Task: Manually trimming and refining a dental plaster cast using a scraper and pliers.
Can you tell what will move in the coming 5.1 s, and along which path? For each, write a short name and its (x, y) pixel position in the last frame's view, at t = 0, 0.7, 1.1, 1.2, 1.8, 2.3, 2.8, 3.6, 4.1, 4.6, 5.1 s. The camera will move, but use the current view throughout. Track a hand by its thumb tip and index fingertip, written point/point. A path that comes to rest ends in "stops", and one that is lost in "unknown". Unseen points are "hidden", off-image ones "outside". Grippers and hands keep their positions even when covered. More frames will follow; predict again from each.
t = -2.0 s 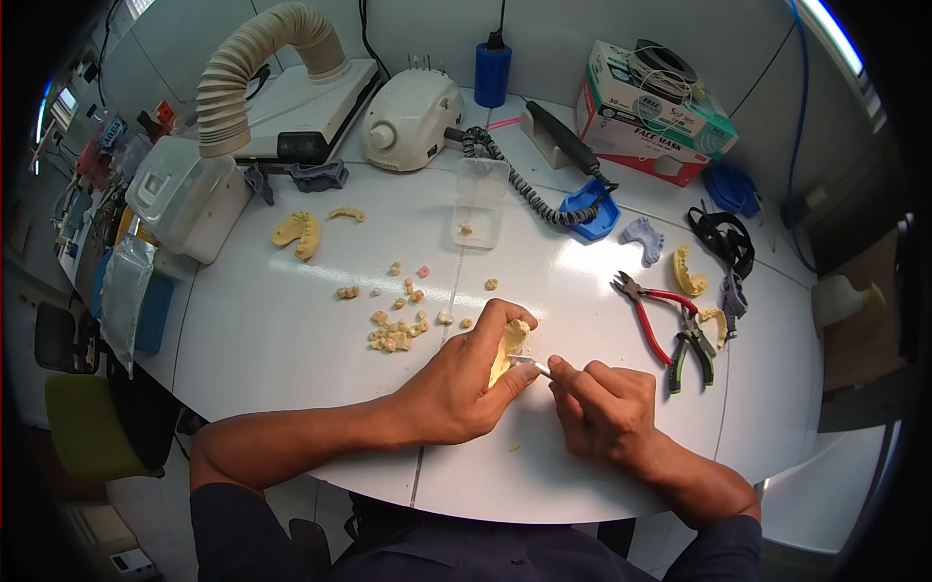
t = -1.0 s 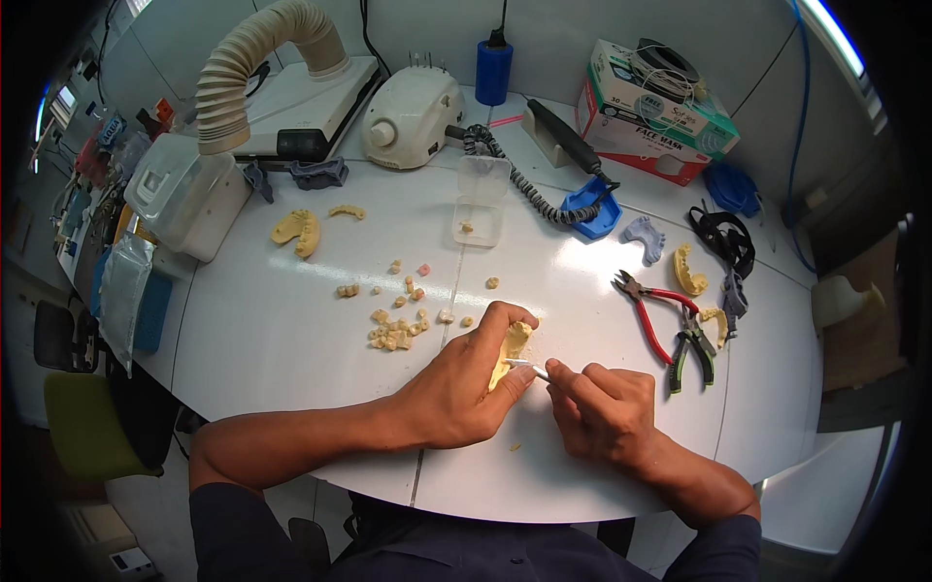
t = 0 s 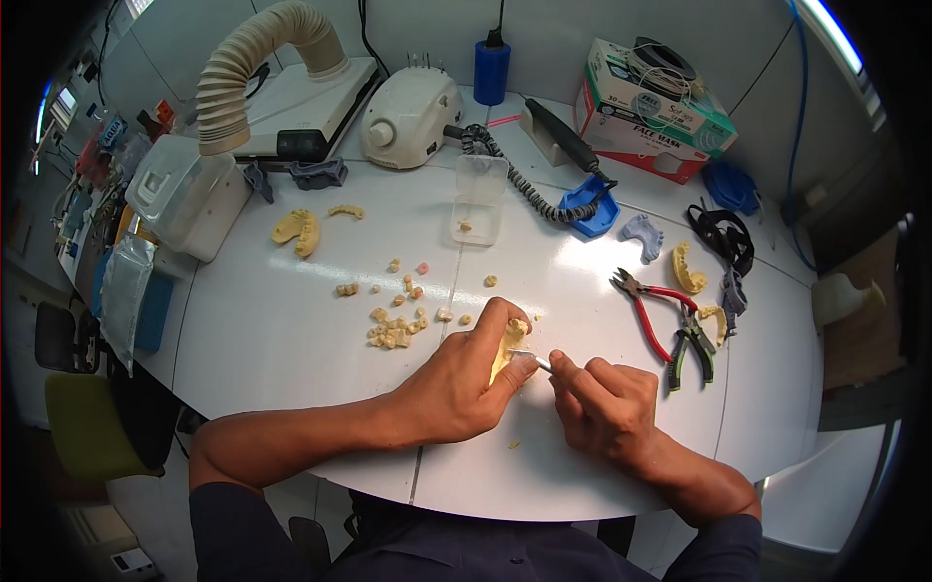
yellow dental plaster cast: (508, 346) (507, 346) (507, 347) (507, 348) (507, 345) (509, 339) (510, 337) (510, 338) (511, 337) (513, 333) (502, 324)
metal scraper knife: (543, 364) (542, 365) (541, 366) (542, 365) (543, 363) (544, 356) (548, 357) (546, 359) (547, 357) (550, 354) (567, 335)
left hand: (530, 363)/(520, 329) (529, 363)/(520, 326) (528, 365)/(520, 329) (529, 365)/(520, 330) (529, 361)/(517, 329) (531, 354)/(518, 324) (532, 352)/(518, 321) (530, 355)/(517, 321) (530, 351)/(517, 321) (533, 348)/(518, 317) (539, 340)/(514, 303)
right hand: (560, 383)/(551, 355) (559, 382)/(551, 356) (560, 383)/(548, 358) (560, 384)/(550, 356) (561, 381)/(552, 353) (562, 379)/(554, 350) (559, 374)/(555, 348) (563, 378)/(554, 352) (561, 377)/(556, 348) (563, 374)/(558, 343) (573, 353)/(577, 330)

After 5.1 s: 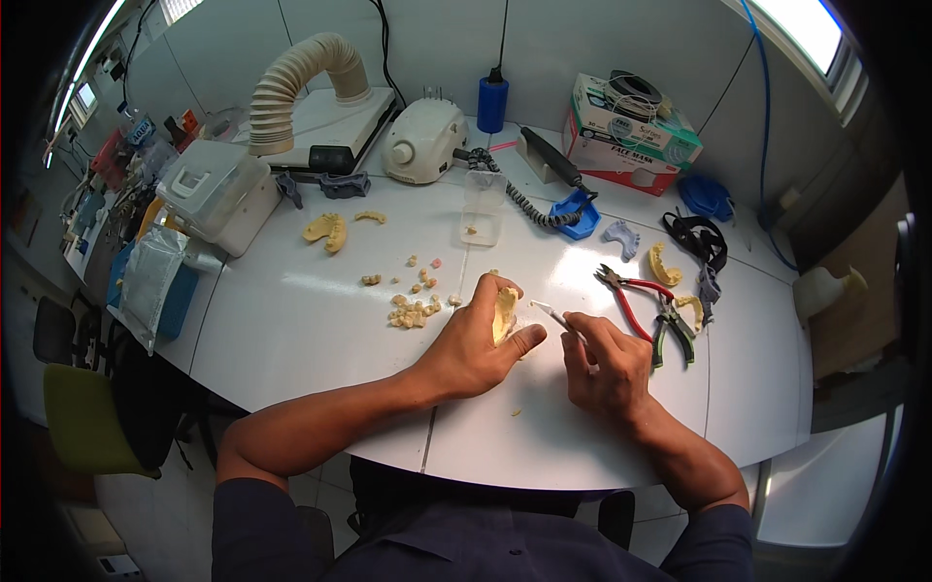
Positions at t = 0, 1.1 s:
yellow dental plaster cast: (504, 313) (482, 303)
metal scraper knife: (559, 320) (624, 275)
left hand: (536, 324)/(514, 295) (461, 272)/(510, 298)
right hand: (565, 336)/(568, 315) (625, 280)/(599, 280)

